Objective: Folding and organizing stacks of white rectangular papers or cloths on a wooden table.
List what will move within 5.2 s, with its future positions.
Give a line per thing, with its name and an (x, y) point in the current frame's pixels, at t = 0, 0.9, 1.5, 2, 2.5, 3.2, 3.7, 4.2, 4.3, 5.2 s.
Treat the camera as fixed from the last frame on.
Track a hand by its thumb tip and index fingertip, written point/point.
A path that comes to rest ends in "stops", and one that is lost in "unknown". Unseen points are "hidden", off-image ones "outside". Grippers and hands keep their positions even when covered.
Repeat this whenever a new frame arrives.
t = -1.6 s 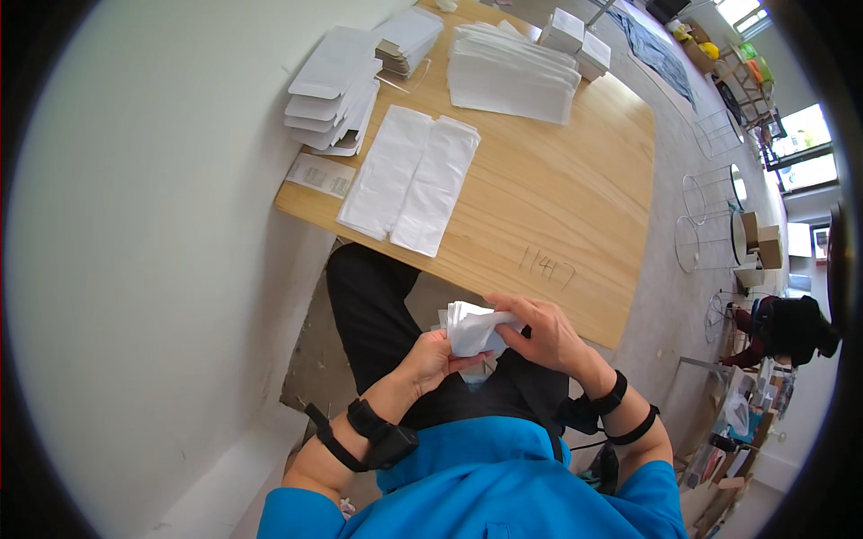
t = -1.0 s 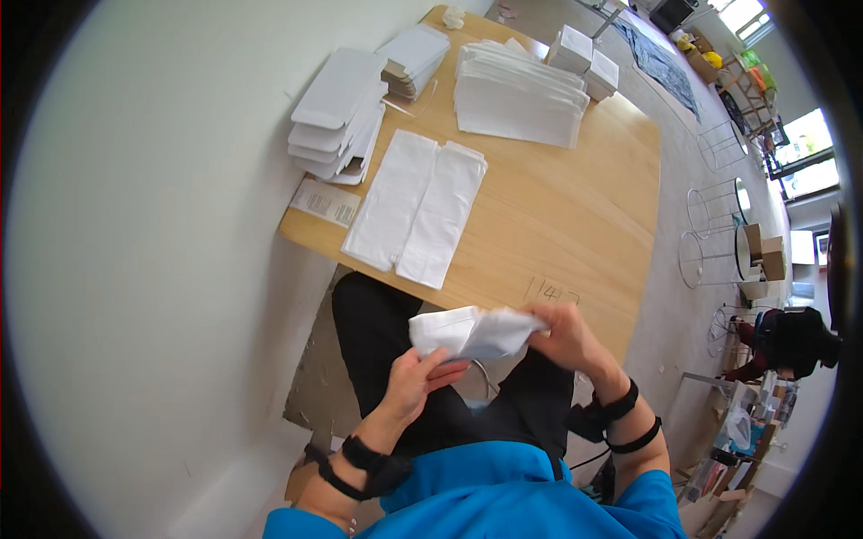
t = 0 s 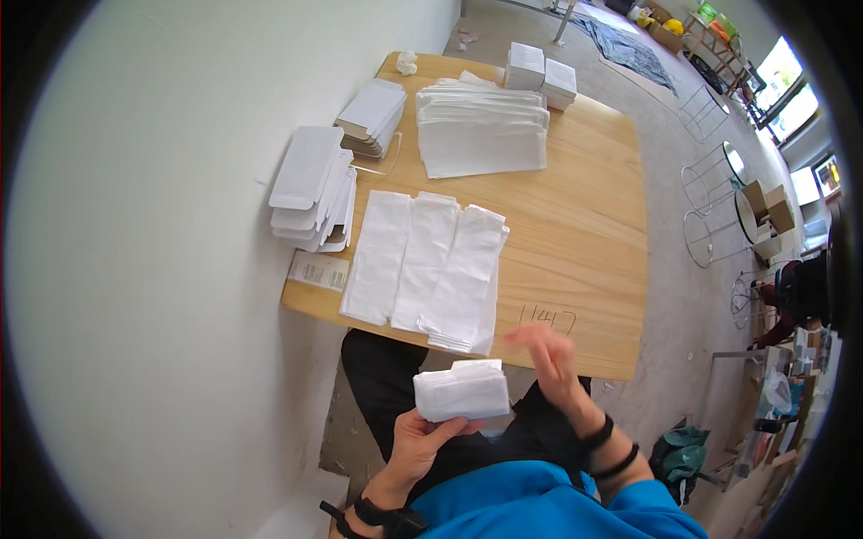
folded stack of white paper sheets: (461, 392) (536, 423) (554, 433) (558, 441) (575, 433) (571, 435) (576, 432) (570, 434) (575, 432) (568, 429)
left hand: (462, 419)/(466, 398) (531, 447)/(535, 439) (533, 425)/(545, 430) (562, 463)/(559, 452) (574, 447)/(568, 439) (568, 455)/(567, 442) (568, 449)/(568, 437) (566, 446)/(567, 435) (566, 450)/(568, 435) (553, 440)/(556, 430)
right hand: (525, 340)/(511, 338) (538, 438)/(528, 420) (596, 423)/(574, 408) (586, 421)/(568, 411) (603, 438)/(608, 434) (602, 440)/(617, 424) (621, 433)/(624, 422) (626, 447)/(627, 433) (623, 435)/(621, 425) (604, 455)/(612, 453)

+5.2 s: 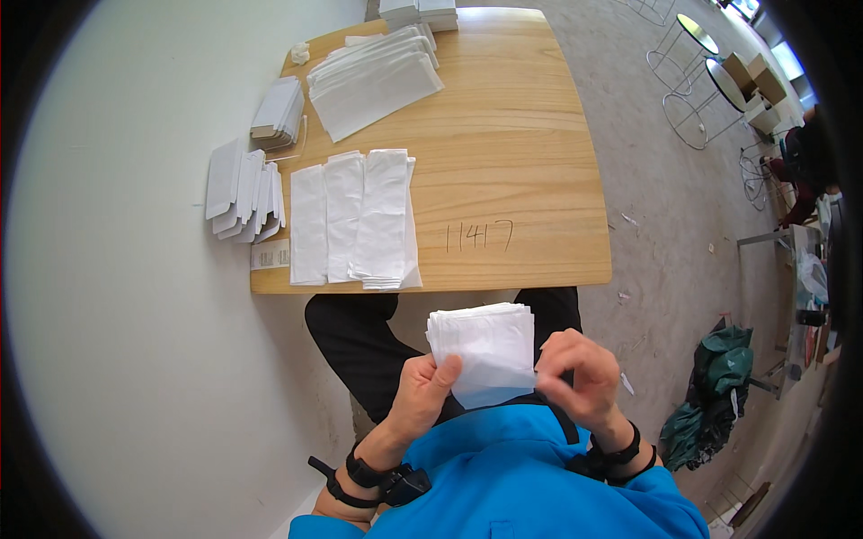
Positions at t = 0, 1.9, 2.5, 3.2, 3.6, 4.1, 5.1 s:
folded stack of white paper sheets: (483, 350) (486, 351) (486, 355) (477, 355) (441, 386) (380, 367) (387, 308)
left hand: (468, 366)/(479, 353) (479, 368)/(489, 354) (479, 368)/(488, 355) (468, 383)/(481, 359) (439, 426)/(447, 391) (343, 391)/(384, 379) (384, 348)/(395, 320)
right hand: (537, 380)/(548, 376) (553, 345)/(555, 343) (556, 359)/(554, 357) (566, 379)/(568, 359) (517, 389)/(535, 383) (463, 444)/(482, 432) (452, 311)/(469, 288)

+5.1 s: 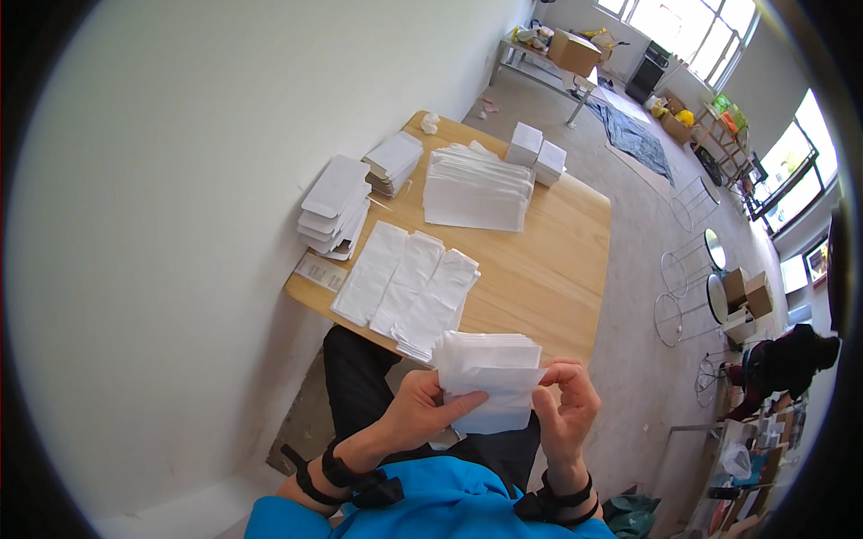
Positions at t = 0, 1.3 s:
right hand: (534, 390)/(544, 381) (521, 401)/(534, 391)

